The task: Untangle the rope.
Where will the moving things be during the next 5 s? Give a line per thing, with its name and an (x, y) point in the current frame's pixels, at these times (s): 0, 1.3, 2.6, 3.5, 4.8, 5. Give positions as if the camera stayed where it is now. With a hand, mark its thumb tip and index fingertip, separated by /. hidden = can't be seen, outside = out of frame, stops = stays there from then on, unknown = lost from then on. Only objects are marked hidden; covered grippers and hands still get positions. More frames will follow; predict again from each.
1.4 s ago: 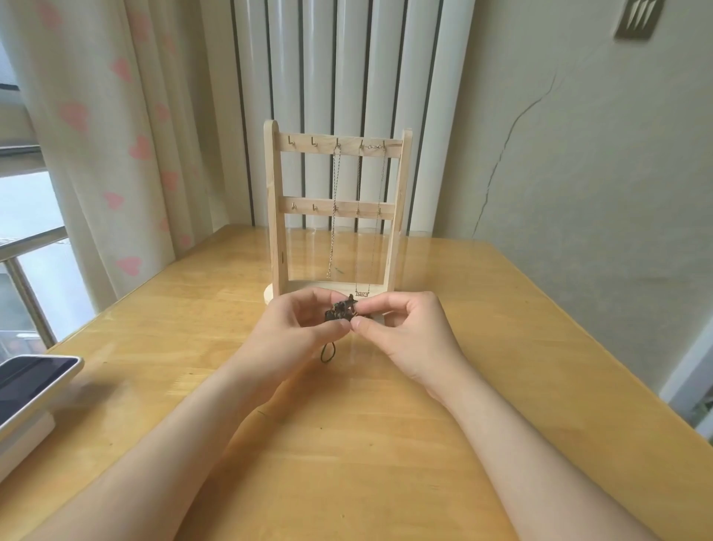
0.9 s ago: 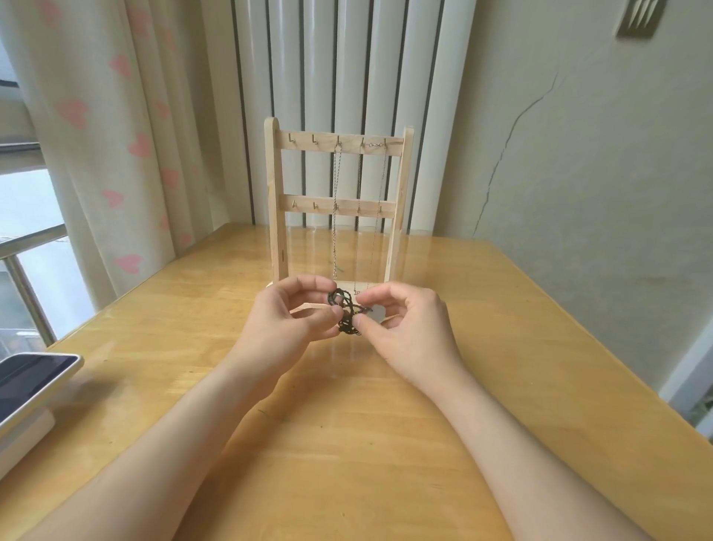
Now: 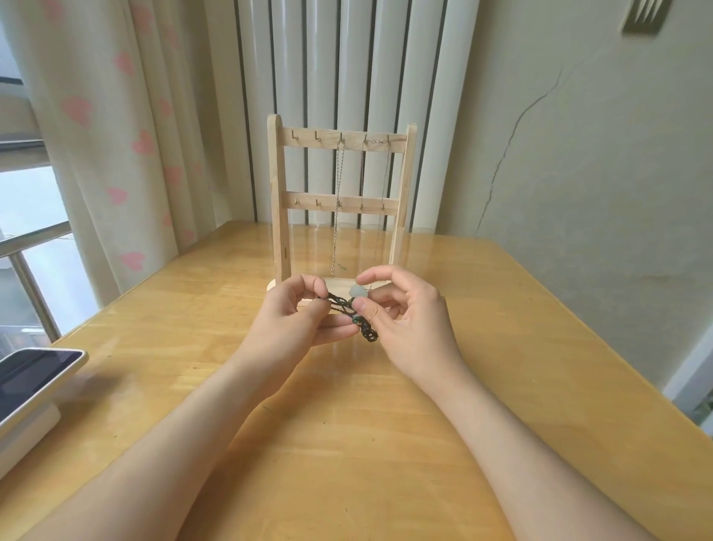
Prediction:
dark green cord necklace with jade bead: (352, 311) (355, 317) (354, 300) (359, 297) (359, 331) (362, 326)
left hand: (321, 303)/(325, 302) (326, 308)/(329, 294) (333, 305)/(344, 298) (353, 297)/(356, 307) (356, 294)/(360, 298) (352, 291)/(356, 292)
right hand: (356, 300)/(359, 287) (371, 309)/(363, 299) (375, 299)/(374, 286) (382, 287)/(383, 277) (374, 298)/(373, 311) (380, 294)/(376, 306)

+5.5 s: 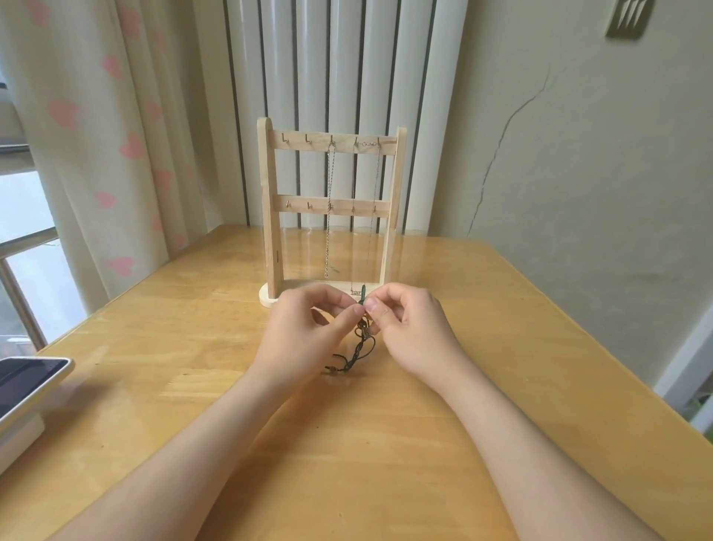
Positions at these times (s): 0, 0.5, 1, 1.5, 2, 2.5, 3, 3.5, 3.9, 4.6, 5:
dark green cord necklace with jade bead: (362, 331) (366, 329) (372, 325) (352, 321) (357, 319) (355, 313) (350, 307) (349, 301) (356, 310) (351, 316) (342, 316)
left hand: (362, 305)/(355, 313) (357, 307)/(354, 317) (357, 306)/(354, 312) (319, 282)/(318, 290) (354, 295)/(353, 282) (363, 311)/(352, 310) (354, 308)/(351, 300) (344, 299)/(344, 295) (349, 298)/(356, 307) (348, 295)/(350, 308) (332, 294)/(338, 300)
right hand: (370, 300)/(365, 310) (376, 298)/(376, 309) (380, 291)/(377, 304) (380, 290)/(371, 305) (375, 281)/(361, 297) (377, 276)/(366, 290) (371, 311)/(362, 288) (378, 291)/(370, 299) (402, 271)/(391, 277) (366, 301)/(359, 304) (360, 308)/(359, 321)

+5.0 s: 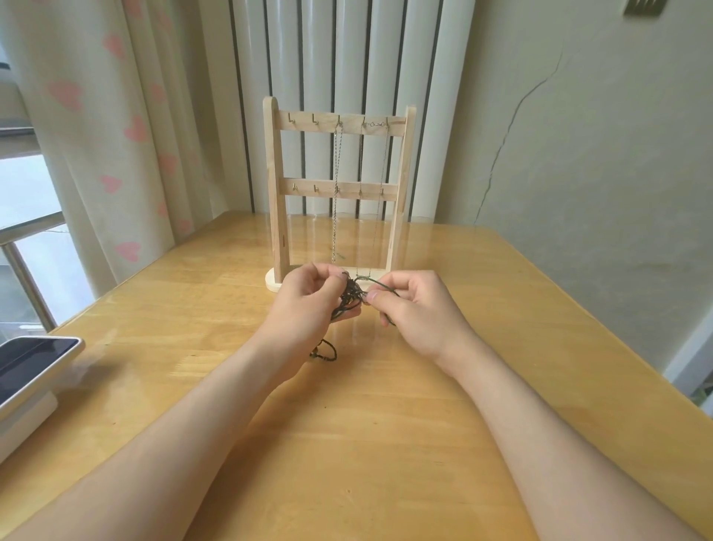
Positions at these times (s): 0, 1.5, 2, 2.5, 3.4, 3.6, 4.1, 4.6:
dark green cord necklace with jade bead: (349, 299) (360, 303) (356, 304) (356, 307) (357, 310) (353, 309) (345, 301) (337, 290)
left hand: (339, 277)/(345, 283) (372, 296)/(366, 288) (369, 293)/(365, 292) (370, 292)/(363, 291) (352, 282)/(359, 300) (350, 280)/(360, 297) (336, 271)/(342, 279) (331, 276)/(329, 267)
right hand: (368, 291)/(366, 304) (387, 258)/(377, 276) (392, 271)/(390, 262) (384, 271)/(384, 284) (381, 274)/(374, 275) (394, 281)/(375, 287) (388, 287)/(393, 286) (350, 306)/(346, 318)

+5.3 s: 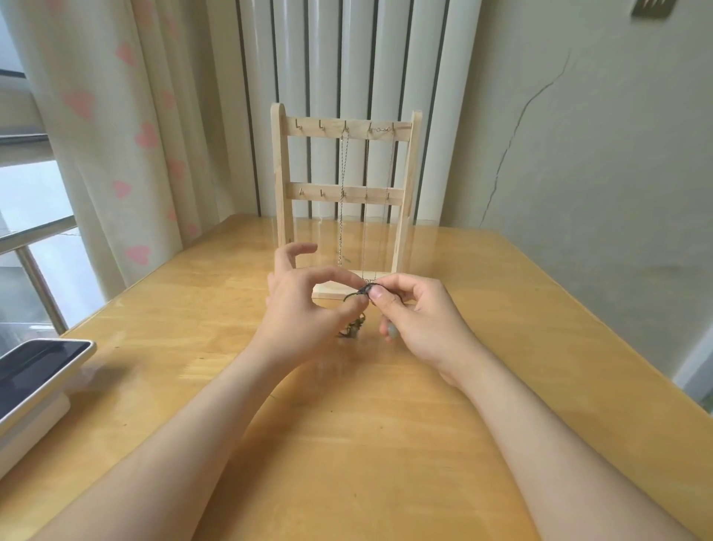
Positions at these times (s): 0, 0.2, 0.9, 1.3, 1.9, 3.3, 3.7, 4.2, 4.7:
dark green cord necklace with jade bead: (361, 309) (361, 308) (367, 315) (371, 315) (358, 337) (343, 309) (344, 308) (344, 318) (336, 317)
left hand: (369, 298)/(366, 286) (367, 300)/(364, 292) (361, 298)/(356, 287) (367, 300)/(359, 285) (358, 297)/(360, 317) (363, 304)/(346, 298) (362, 303)/(351, 299) (350, 301)/(342, 292) (364, 311)/(363, 310)
right hand: (375, 291)/(369, 294) (372, 290)/(366, 291) (373, 293)/(376, 293) (376, 288)/(375, 296) (384, 297)/(399, 326) (370, 314)/(380, 295) (379, 310)/(371, 309) (351, 334)/(341, 286) (387, 286)/(357, 278)

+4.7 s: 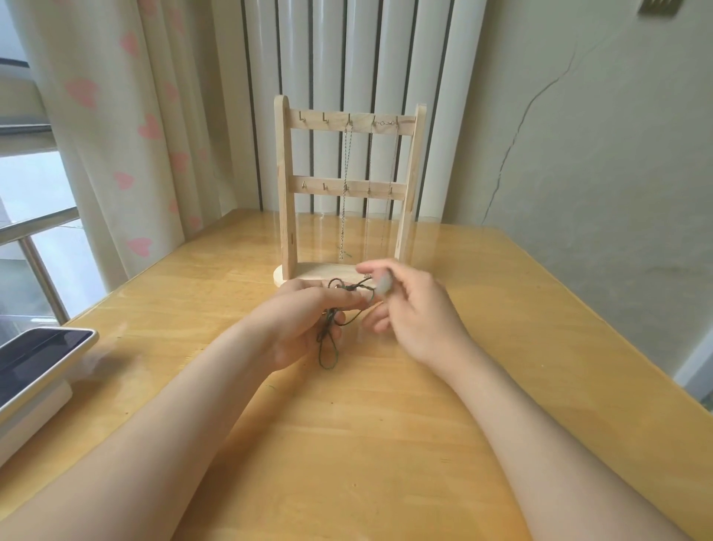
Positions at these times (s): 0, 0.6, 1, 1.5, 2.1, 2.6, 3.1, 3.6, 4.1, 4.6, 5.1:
dark green cord necklace with jade bead: (338, 310) (355, 291) (376, 321) (376, 298) (370, 296) (372, 292) (373, 289) (361, 302) (369, 301) (364, 297) (363, 304)
left hand: (365, 304)/(364, 304) (343, 273)/(340, 293) (364, 295)/(370, 263) (355, 257)/(340, 272) (367, 272)/(369, 272) (359, 273)/(368, 275) (334, 277)/(345, 283) (356, 263)/(356, 266) (368, 264)/(354, 255) (346, 273)/(356, 259) (352, 274)/(366, 276)
right hand: (388, 280)/(359, 271) (398, 312)/(378, 289) (376, 286)/(372, 275) (376, 281)/(373, 269) (378, 278)/(376, 267) (385, 267)/(381, 276) (391, 261)/(397, 270) (373, 260)/(367, 268) (380, 257)/(370, 259) (385, 260)/(376, 262) (381, 255)/(400, 287)

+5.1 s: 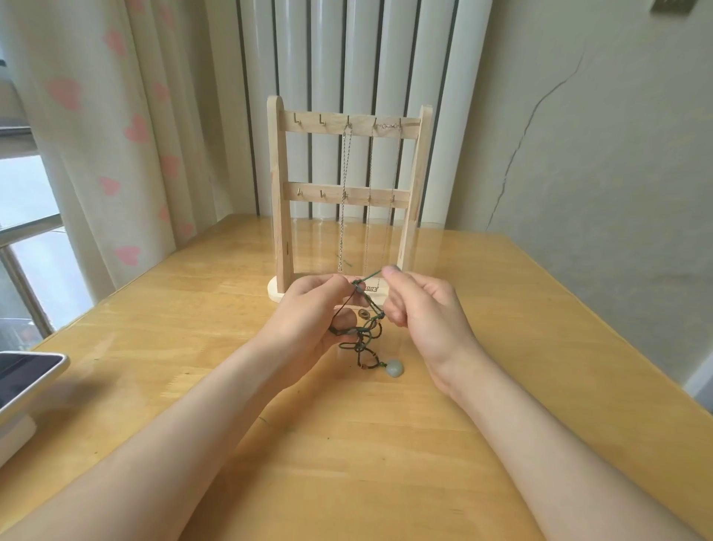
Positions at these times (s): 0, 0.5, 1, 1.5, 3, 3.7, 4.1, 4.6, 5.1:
dark green cord necklace with jade bead: (363, 325) (366, 320) (368, 324) (374, 338) (371, 327) (367, 327) (365, 329) (367, 329) (365, 336)
left hand: (352, 290)/(366, 293) (360, 287)/(362, 291) (362, 290)/(361, 303) (365, 286)/(367, 291) (368, 300)/(373, 318) (360, 300)/(368, 311) (356, 297)/(369, 302) (360, 297)/(362, 308) (365, 304)/(366, 312)
right hand: (383, 271)/(404, 307) (421, 258)/(398, 266) (408, 255)/(389, 261) (408, 262)/(402, 270) (398, 288)/(394, 282) (384, 304)/(369, 288) (381, 302)/(377, 298) (400, 289)/(379, 296) (379, 298)/(372, 303)

